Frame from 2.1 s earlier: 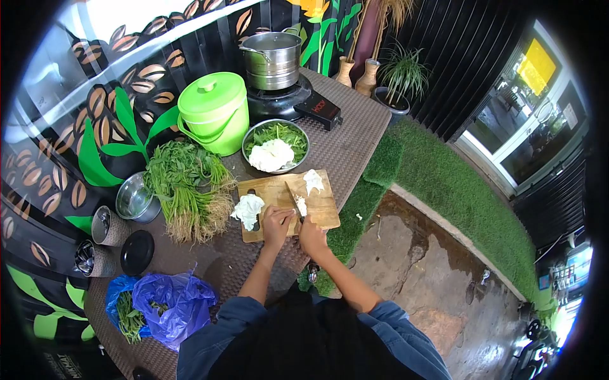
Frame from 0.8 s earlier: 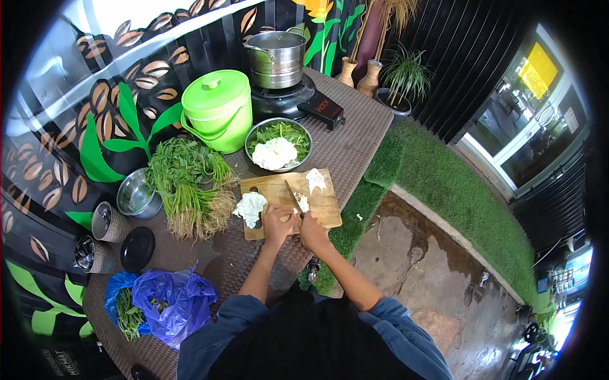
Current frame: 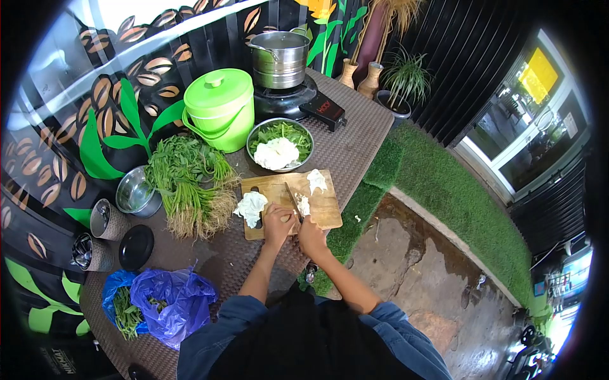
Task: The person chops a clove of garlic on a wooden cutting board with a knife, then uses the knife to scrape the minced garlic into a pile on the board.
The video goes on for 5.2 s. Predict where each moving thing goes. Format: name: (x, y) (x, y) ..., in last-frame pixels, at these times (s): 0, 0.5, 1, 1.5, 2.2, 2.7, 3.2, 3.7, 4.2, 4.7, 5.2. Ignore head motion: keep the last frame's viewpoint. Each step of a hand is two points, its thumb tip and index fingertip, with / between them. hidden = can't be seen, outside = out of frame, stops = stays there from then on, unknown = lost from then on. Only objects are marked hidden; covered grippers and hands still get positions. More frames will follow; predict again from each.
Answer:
kitchen knife with black handle: (295, 202) (293, 201) (292, 203) (290, 200) (317, 199) (311, 201) (317, 205) (312, 202) (310, 201) stops
left hand: (292, 212)/(291, 211) (292, 213)/(290, 211) (291, 213)/(290, 210) (291, 214)/(290, 212) (294, 207)/(293, 203) (293, 211)/(292, 207) (298, 211)/(306, 200) (303, 213)/(301, 204) stops
right hand: (298, 221)/(306, 220) (297, 220)/(307, 218) (294, 221)/(305, 220) (295, 221)/(305, 220) (322, 216)/(328, 214) (318, 220)/(325, 219) (323, 223)/(329, 222) (315, 220)/(323, 220) (312, 219)/(321, 218) (309, 222)/(317, 222) (310, 217)/(319, 216)

